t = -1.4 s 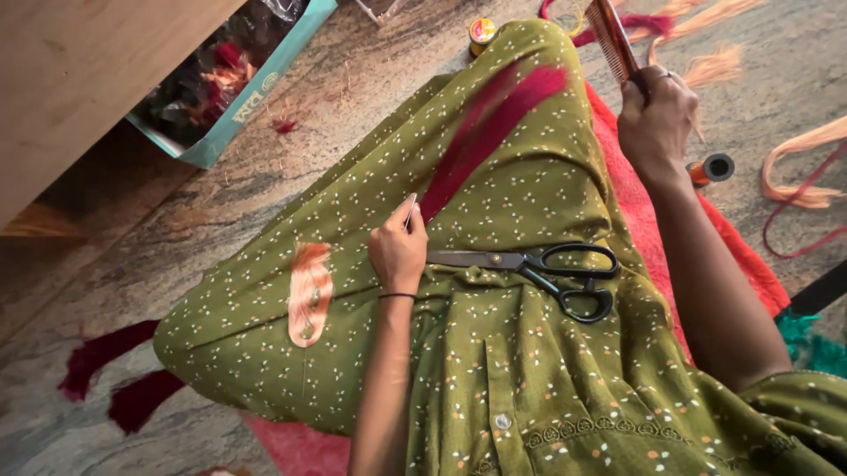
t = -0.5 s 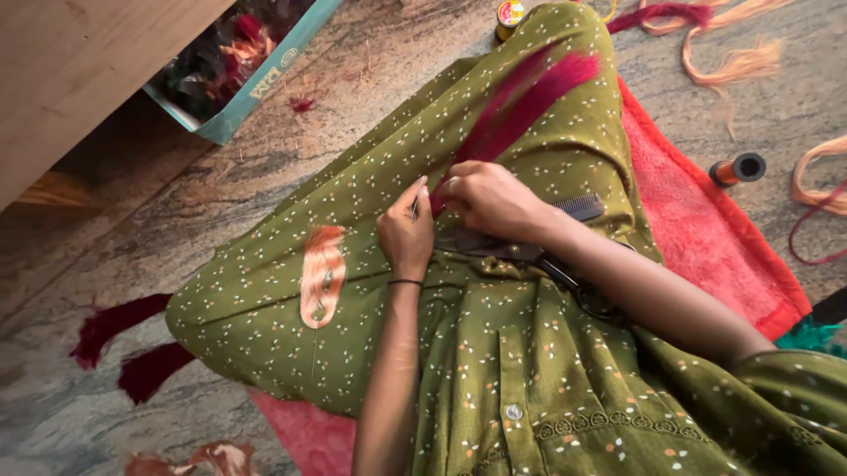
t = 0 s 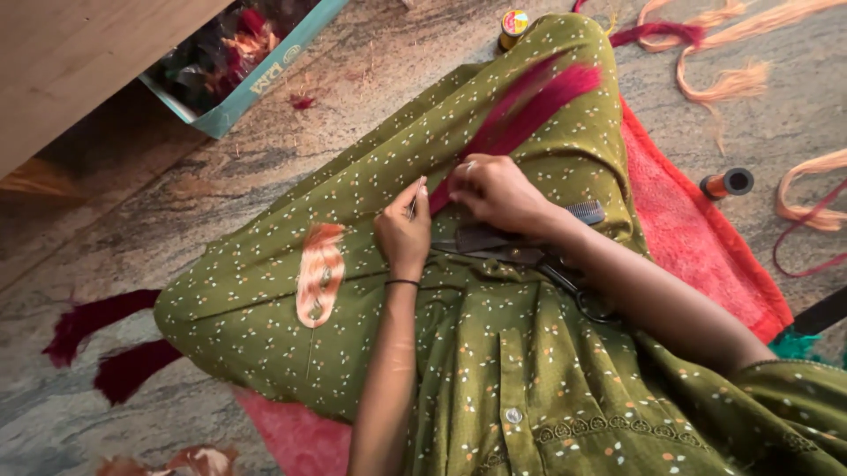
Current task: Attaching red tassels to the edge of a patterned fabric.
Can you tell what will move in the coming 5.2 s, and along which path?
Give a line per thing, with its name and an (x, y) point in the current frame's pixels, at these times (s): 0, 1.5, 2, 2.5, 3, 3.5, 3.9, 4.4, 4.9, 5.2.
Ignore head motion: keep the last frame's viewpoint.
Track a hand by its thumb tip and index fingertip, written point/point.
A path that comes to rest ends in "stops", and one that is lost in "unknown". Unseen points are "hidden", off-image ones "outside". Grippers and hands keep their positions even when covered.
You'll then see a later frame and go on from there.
red silk thread bundle: (510, 126) (475, 150) (458, 167) (467, 161) (510, 65) outside (414, 27) (328, 76) (299, 50) (277, 22)
sewing needle: hidden (444, 93) (397, 102) (391, 76) outside outside outside outside outside outside
left hand: (421, 186)/(419, 176) (426, 151)/(447, 127) (407, 153)/(408, 148) (401, 139)/(404, 134) (514, 163)/(517, 165) (384, 108)/(390, 111) (244, 31)/(250, 35) outside outside outside
right hand: (458, 198)/(455, 188) (443, 99)/(438, 99) (389, 82)/(390, 80) (382, 60)/(379, 58) outside outside outside outside outside outside

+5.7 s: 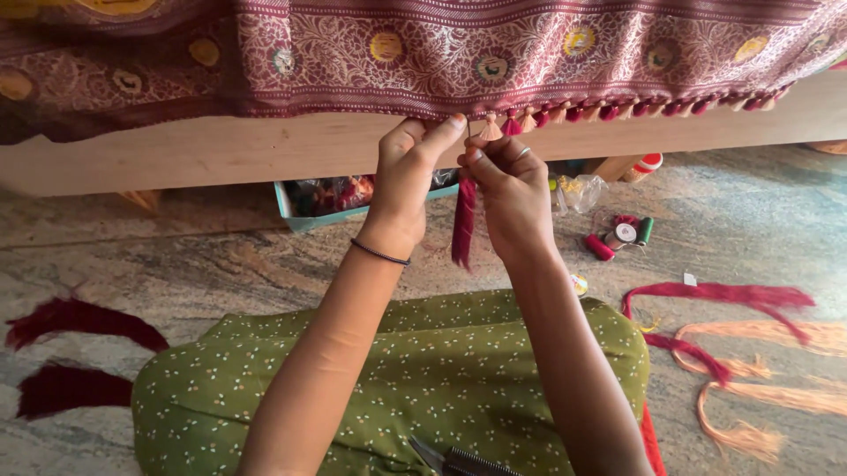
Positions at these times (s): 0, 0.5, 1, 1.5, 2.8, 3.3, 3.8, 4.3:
red silk thread bundle: (464, 218) (458, 207) (468, 185) (470, 199) (469, 99) (483, 64) (547, 270) (433, 227)
sewing needle: (468, 135) (465, 96) hidden hidden hidden hidden hidden (474, 197)
left hand: (454, 120)/(459, 129) (455, 117)/(457, 128) (461, 128)/(453, 124) (470, 115)/(490, 119) (445, 130)/(477, 126) (458, 128)/(477, 128) (463, 143)/(450, 145) (443, 147)/(431, 157)
right hand: (474, 152)/(473, 144) (475, 139)/(476, 127) (478, 109)/(483, 106) (495, 76)/(492, 68) outside unknown

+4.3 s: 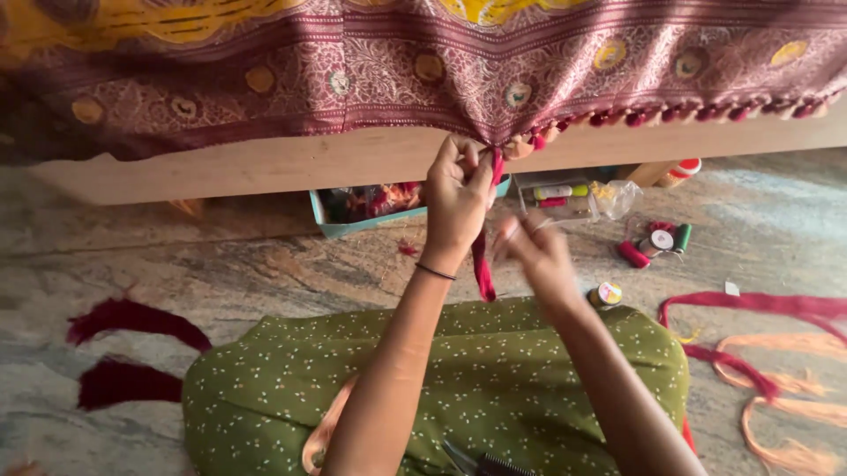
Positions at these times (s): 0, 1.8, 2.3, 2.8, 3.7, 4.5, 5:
dark brown comb: (506, 467) (620, 469) (590, 202) (556, 153) (614, 168) (565, 392) (565, 392)
red silk thread bundle: (483, 231) hidden (494, 173) (490, 196) (508, 193) stops
sewing needle: (521, 201) (568, 259) hidden hidden hidden hidden hidden
right hand: (507, 224)/(500, 229) (634, 441)/(605, 457) (605, 242)/(607, 232) (581, 160)/(547, 154) (579, 160)/(554, 145) (553, 318)/(543, 319) (508, 142)/(496, 154)

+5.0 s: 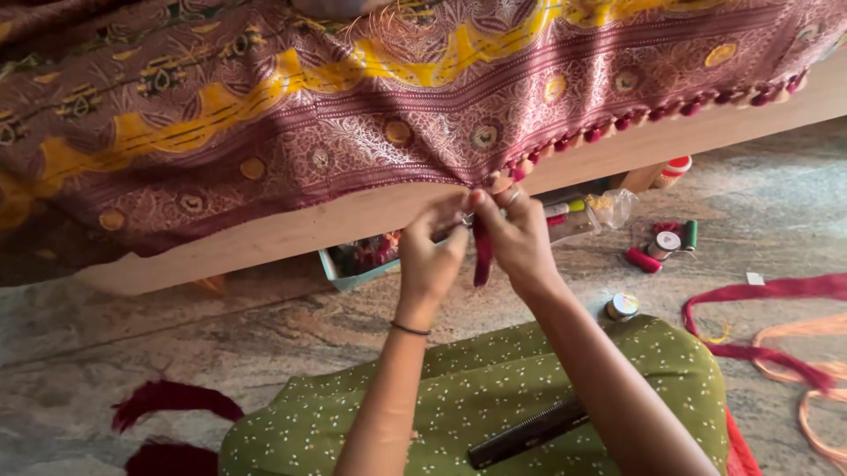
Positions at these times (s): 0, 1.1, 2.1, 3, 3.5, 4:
red silk thread bundle: (482, 245) (463, 250) (472, 251) (468, 251) (466, 248) (455, 247)
thin gold thread: hidden hidden (436, 26) (414, 29) (435, 83) (480, 159)
left hand: (467, 220)/(467, 204) (465, 203)/(478, 197) (469, 203)/(480, 203) (465, 202)/(476, 201) (461, 199)/(470, 197) (459, 199)/(466, 198)
right hand: (476, 198)/(467, 209) (462, 34)/(460, 6) (480, 0)/(480, 0) (418, 24)/(426, 18) (448, 78)/(454, 86) (490, 151)/(496, 137)

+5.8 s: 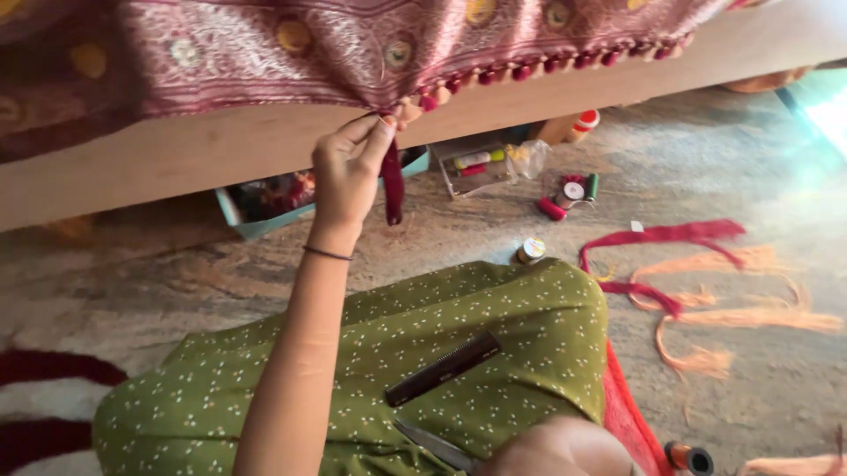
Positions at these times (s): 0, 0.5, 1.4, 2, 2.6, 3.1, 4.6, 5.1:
thin gold thread: hidden hidden hidden hidden (595, 389) (452, 88) hidden hidden

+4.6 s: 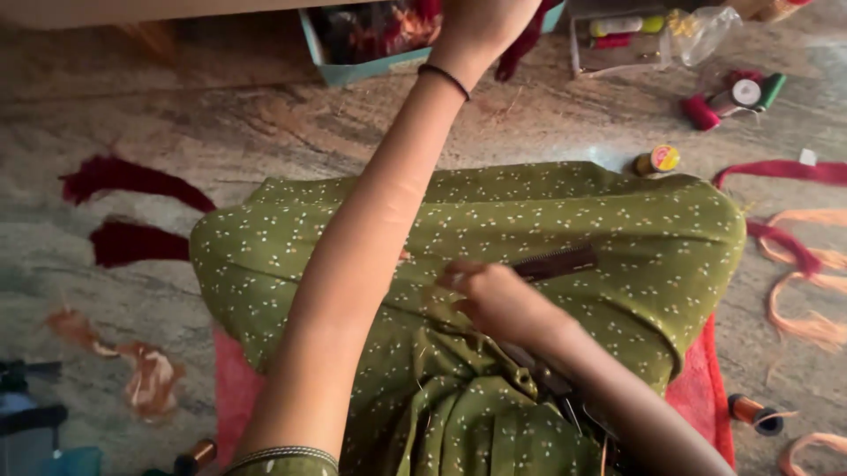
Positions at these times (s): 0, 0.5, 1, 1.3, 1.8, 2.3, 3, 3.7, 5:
red silk thread bundle: hidden (512, 54) (548, 29) (550, 24) outside (537, 7) (517, 19) outside outside

